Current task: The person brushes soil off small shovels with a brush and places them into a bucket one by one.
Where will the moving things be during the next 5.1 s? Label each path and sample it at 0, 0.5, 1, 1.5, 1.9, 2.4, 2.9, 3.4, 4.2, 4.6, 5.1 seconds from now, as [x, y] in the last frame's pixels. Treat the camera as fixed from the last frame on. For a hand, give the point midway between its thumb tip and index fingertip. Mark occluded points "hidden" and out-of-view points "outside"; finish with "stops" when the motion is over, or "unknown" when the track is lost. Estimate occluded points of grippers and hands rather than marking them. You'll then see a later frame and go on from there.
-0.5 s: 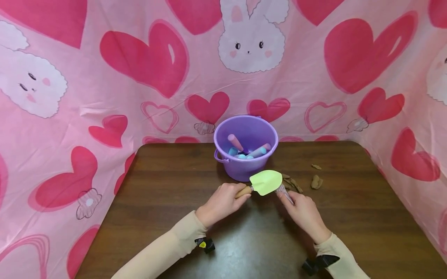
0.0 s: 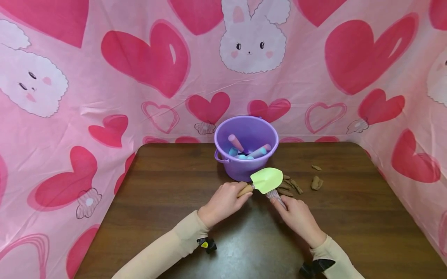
small green shovel with wooden handle: [263, 182] [259, 181] [265, 185] [261, 181] [263, 185] [260, 183] [262, 185] [265, 184] [261, 187] [252, 164] [250, 146]
pink scrub brush: [276, 198] [286, 192] [281, 199] [285, 193] [284, 196] [287, 192] [289, 191] [284, 198] [291, 188] [290, 188] [288, 193]
left hand: [250, 196] [246, 197] [251, 198] [248, 196] [250, 198] [248, 197] [248, 199] [251, 198] [246, 200] [237, 178] [240, 152]
right hand: [280, 206] [290, 203] [281, 205] [287, 203] [285, 203] [291, 203] [292, 202] [288, 207] [297, 202] [297, 205] [297, 209]

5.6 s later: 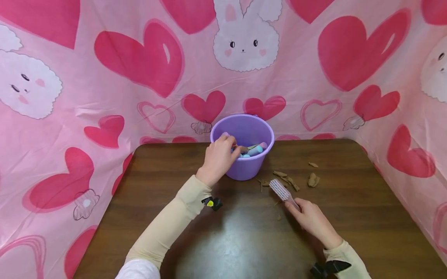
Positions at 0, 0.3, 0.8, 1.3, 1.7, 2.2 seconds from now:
pink scrub brush: [284, 195] [283, 194] [284, 193] [300, 191] [318, 202] [316, 202]
left hand: [238, 148] [233, 149] [214, 169] [205, 182] [206, 184] [204, 186]
right hand: [291, 210] [290, 209] [290, 208] [307, 206] [326, 216] [324, 221]

